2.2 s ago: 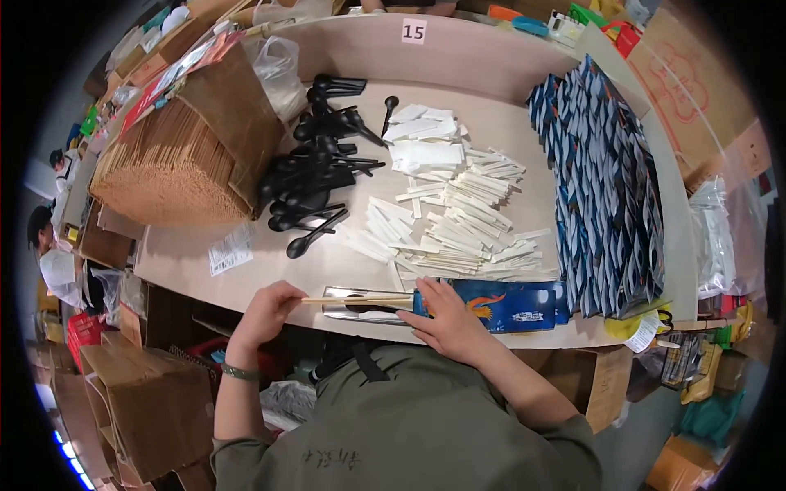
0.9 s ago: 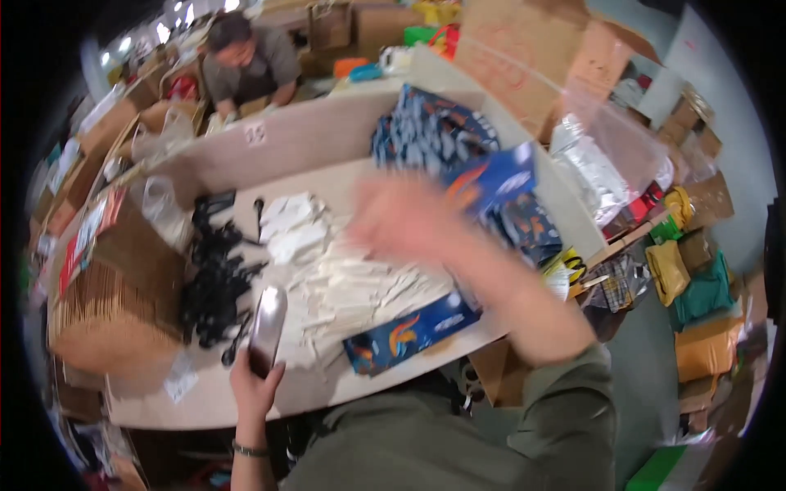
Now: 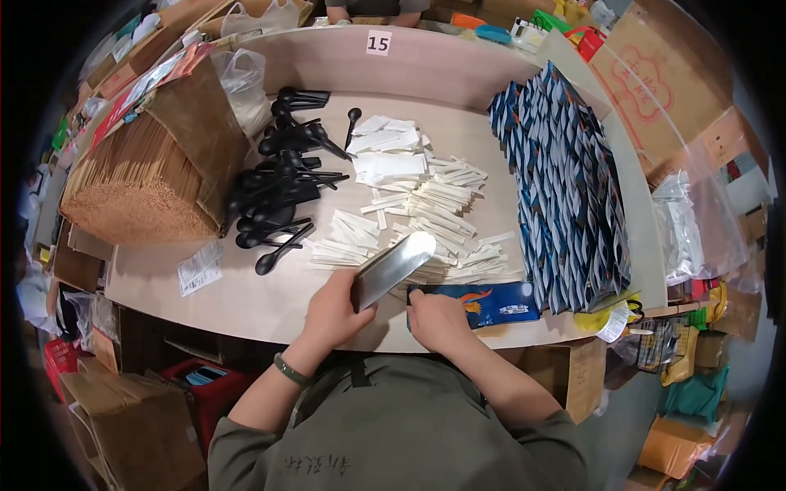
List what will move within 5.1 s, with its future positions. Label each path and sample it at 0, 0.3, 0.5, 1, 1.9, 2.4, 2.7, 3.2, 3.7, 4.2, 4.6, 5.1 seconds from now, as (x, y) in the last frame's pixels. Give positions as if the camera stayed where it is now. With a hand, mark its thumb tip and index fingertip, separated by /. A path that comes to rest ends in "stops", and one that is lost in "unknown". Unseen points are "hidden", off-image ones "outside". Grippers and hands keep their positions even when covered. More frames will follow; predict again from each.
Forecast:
metal scoop tray: (392, 269) (369, 305) (365, 325) (334, 318) stops
blue printed pouch: (476, 304) (478, 305) (478, 306) (454, 310) stops
black plastic spoon: (282, 250) (282, 250) (282, 250) (289, 247) (288, 251) (290, 258) (307, 277) (347, 318) stops
pair of wooden chopsticks: hidden hidden hidden hidden hidden hidden hidden hidden hidden (183, 212) (367, 264) (363, 263)
white napkin with wrapped toothpick: hidden hidden hidden hidden (402, 169) (335, 318) (335, 314) (351, 312) stops
left hand: (371, 308)/(357, 277) (348, 340)/(339, 299) (342, 350)/(340, 305) (282, 268)/(276, 243) (289, 269)/(286, 263) (289, 270)/(286, 263) (299, 287)/(296, 279) (245, 242)/(246, 239) (176, 152)/(174, 150) (199, 278)/(202, 273) (330, 304)/(329, 289) (326, 300)/(324, 292)
right hand: (405, 310)/(420, 311) (409, 308)/(415, 307) (406, 308)/(413, 310) (463, 227)/(467, 221) (417, 180)/(422, 178) (367, 321)/(372, 319) (375, 315)/(370, 296) (379, 339)/(364, 322) (382, 331)/(372, 315) (381, 334)/(371, 319) (387, 333)/(377, 319) (387, 331)/(377, 319)

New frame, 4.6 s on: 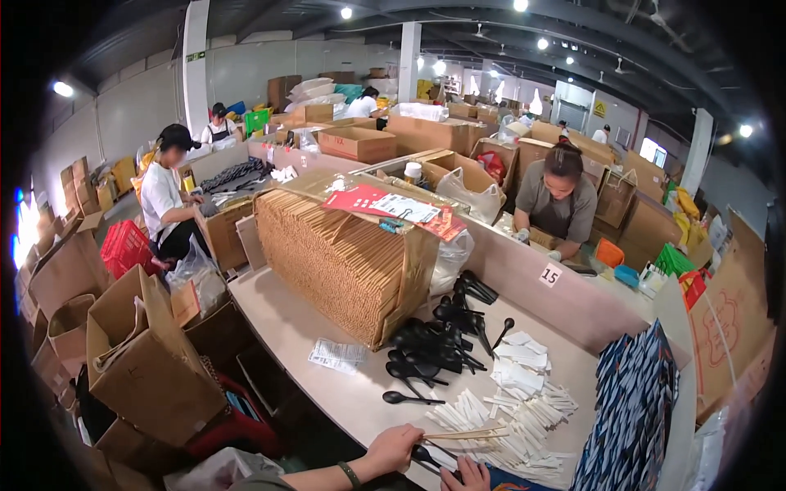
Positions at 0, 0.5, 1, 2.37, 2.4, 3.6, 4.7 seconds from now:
metal scoop tray: (432, 457) (432, 457) (432, 457) (432, 457) (432, 455) (448, 466) (457, 458)
blue printed pouch: (513, 482) (513, 482) (513, 482) (516, 489) (514, 489) outside hidden
pair of wooden chopsticks: (462, 433) (460, 431) (457, 435) (426, 449) (427, 450) hidden hidden
left hand: (415, 445)/(422, 434) (417, 440)/(419, 434) (418, 440)/(416, 438) (394, 432)/(390, 426) (399, 434)/(396, 426) (412, 460)/(435, 432) (415, 474)/(426, 445)
right hand: (445, 486)/(445, 472) (446, 485)/(446, 472) (443, 484)/(444, 469) (451, 489)/(445, 472) (449, 489)/(444, 471) (433, 474)/(438, 464) (465, 476)/(475, 485)

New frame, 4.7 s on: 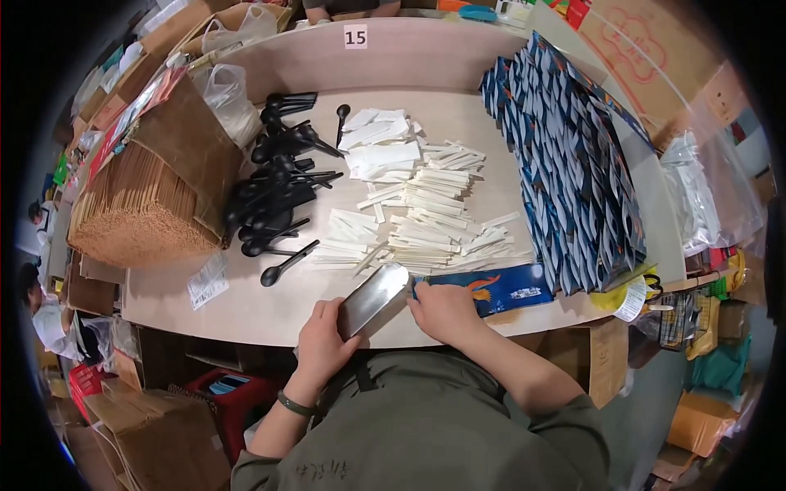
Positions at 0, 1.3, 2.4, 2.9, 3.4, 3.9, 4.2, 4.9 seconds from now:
metal scoop tray: (373, 300) (336, 321) (336, 321) (336, 321) (336, 321) (336, 321) (347, 315) (349, 320)
blue printed pouch: (484, 291) (469, 297) (469, 297) (469, 297) (469, 297) (470, 297) (462, 316) (491, 322)
black plastic spoon: (289, 264) (300, 253) (351, 314) (342, 319) (342, 319) (342, 319) (356, 325) hidden
pair of wooden chopsticks: hidden hidden hidden hidden hidden (337, 314) (351, 304) hidden
white napkin with wrapped toothpick: hidden (409, 157) (368, 311) (359, 305) (359, 305) (359, 305) (359, 300) hidden
left hand: (358, 335)/(342, 300) (305, 268)/(303, 261) (345, 328)/(351, 314) (159, 173)/(159, 174) (154, 181)/(152, 173) (283, 324)/(286, 319) (342, 312)/(324, 301) (341, 331)/(333, 300)
right hand: (408, 304)/(428, 306) (418, 164)/(420, 162) (398, 309)/(397, 296) (386, 328)/(370, 312) (404, 328)/(385, 320) (401, 332)/(380, 319) (386, 341)/(367, 312) (361, 349)/(367, 338)

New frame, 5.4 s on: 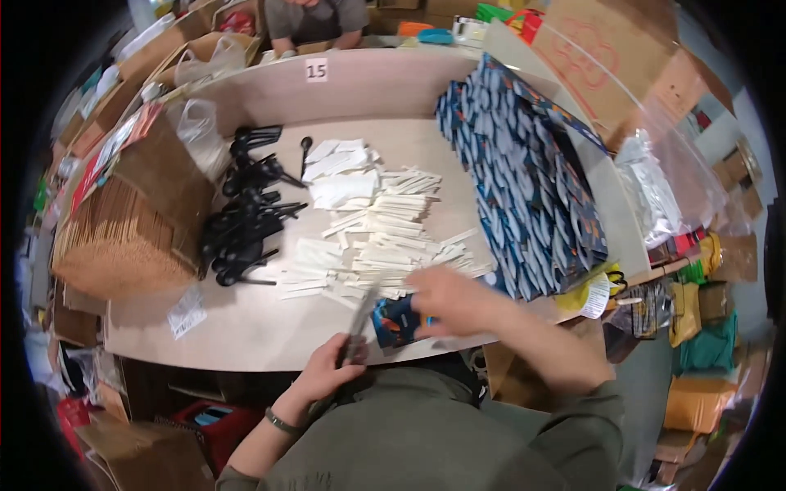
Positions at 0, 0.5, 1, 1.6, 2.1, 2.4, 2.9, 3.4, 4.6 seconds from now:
metal scoop tray: (360, 324) (336, 318) (329, 342) (287, 343) stops
blue printed pouch: (411, 318) (442, 307) (429, 309) (418, 315) (418, 315) (418, 315) (418, 315) (418, 315) (424, 316)
black plastic spoon: (249, 266) (249, 266) (249, 266) (249, 266) (265, 271) (269, 271) (289, 307) (325, 331) (325, 331)
white napkin with wrapped toothpick: hidden hidden hidden hidden (359, 187) (334, 342) (335, 341) (338, 331) (338, 331)
left hand: (361, 371)/(363, 346) (331, 357)/(311, 331) (338, 370)/(332, 323) (263, 292)/(256, 273) (267, 294)/(261, 282) (267, 286)/(258, 279) (275, 315)/(272, 315) (246, 287)/(238, 281) (107, 253)/(111, 246)
right hand: (426, 336)/(425, 309) (376, 332)/(394, 326) (354, 335)/(362, 334) (372, 227)/(376, 227) (366, 196)/(372, 196) (354, 339)/(357, 334) (366, 349)/(367, 328) (370, 350)/(352, 336) (366, 349)/(348, 335)

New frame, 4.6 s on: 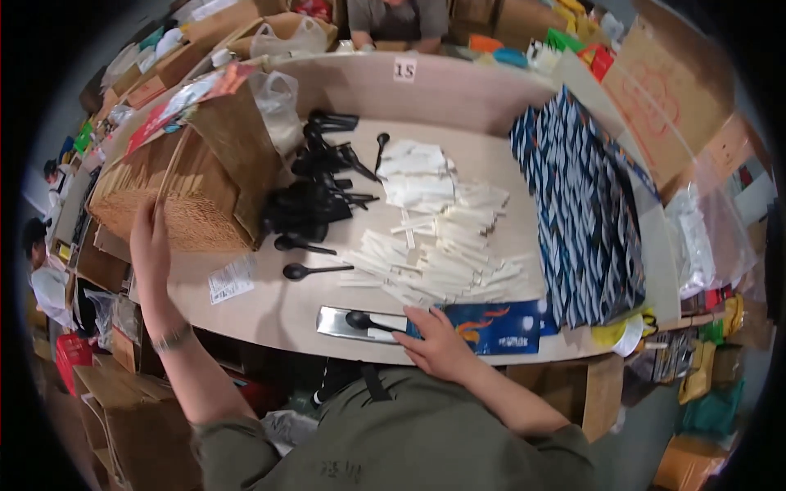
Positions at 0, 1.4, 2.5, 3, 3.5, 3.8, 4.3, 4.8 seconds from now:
metal scoop tray: (362, 325) (362, 325) (443, 332) (395, 339) (375, 339) stops
blue printed pouch: (481, 328) (476, 348) hidden hidden hidden hidden hidden hidden
blue printed pouch: hidden (502, 321) (504, 321) (496, 324) (474, 329) stops
small stack of white napkins: hidden hidden hidden hidden hidden (415, 194) (404, 195) (376, 260)
left hand: (158, 205)/(163, 200) (400, 343)/(393, 321) (422, 378)/(436, 350) (367, 370)/(369, 326) (337, 288)/(332, 269) (333, 277)/(328, 267) stops
right hand: (410, 351)/(396, 334) (404, 360)/(407, 337) (432, 352)/(438, 336) (431, 331)/(438, 333) (471, 258)/(480, 252) (453, 248)/(453, 240) (430, 210)/(437, 200) (426, 214)/(438, 206)

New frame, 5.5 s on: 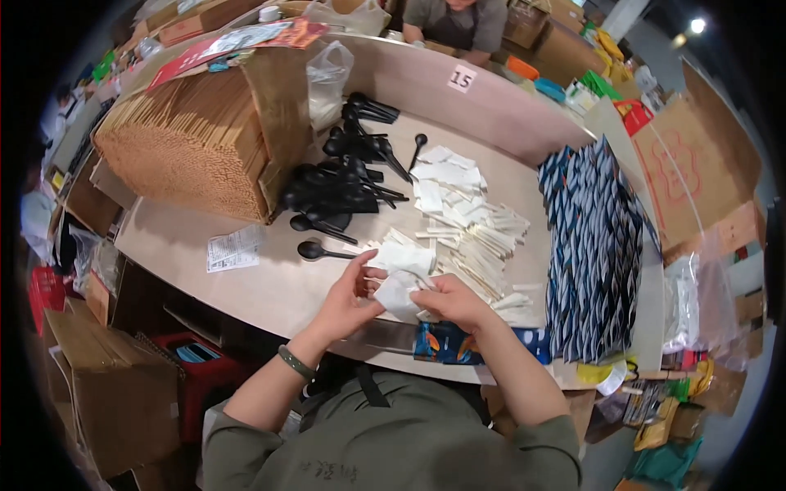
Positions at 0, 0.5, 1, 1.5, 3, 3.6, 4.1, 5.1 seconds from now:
black plastic spoon: (328, 253) (328, 253) (328, 253) (328, 253) (328, 253) (334, 252) (376, 345) (377, 335)
white folded napkin: (398, 292) (399, 321) (399, 323) (395, 322) (385, 336) (372, 333) (388, 331) (388, 331)
left hand: (384, 299)/(381, 260) (378, 311)/(376, 296) (382, 306)/(379, 304) (375, 315)/(386, 317) (366, 338)/(368, 321) (330, 263)/(329, 256) (368, 339)/(369, 333) (343, 320)/(342, 316)
right hand: (413, 289)/(418, 301) (455, 276)/(475, 254) (414, 332)/(420, 321) (419, 340)/(421, 332) (415, 320)/(416, 319) (389, 340)/(394, 335) (402, 349)/(416, 318) (487, 290)/(488, 291)

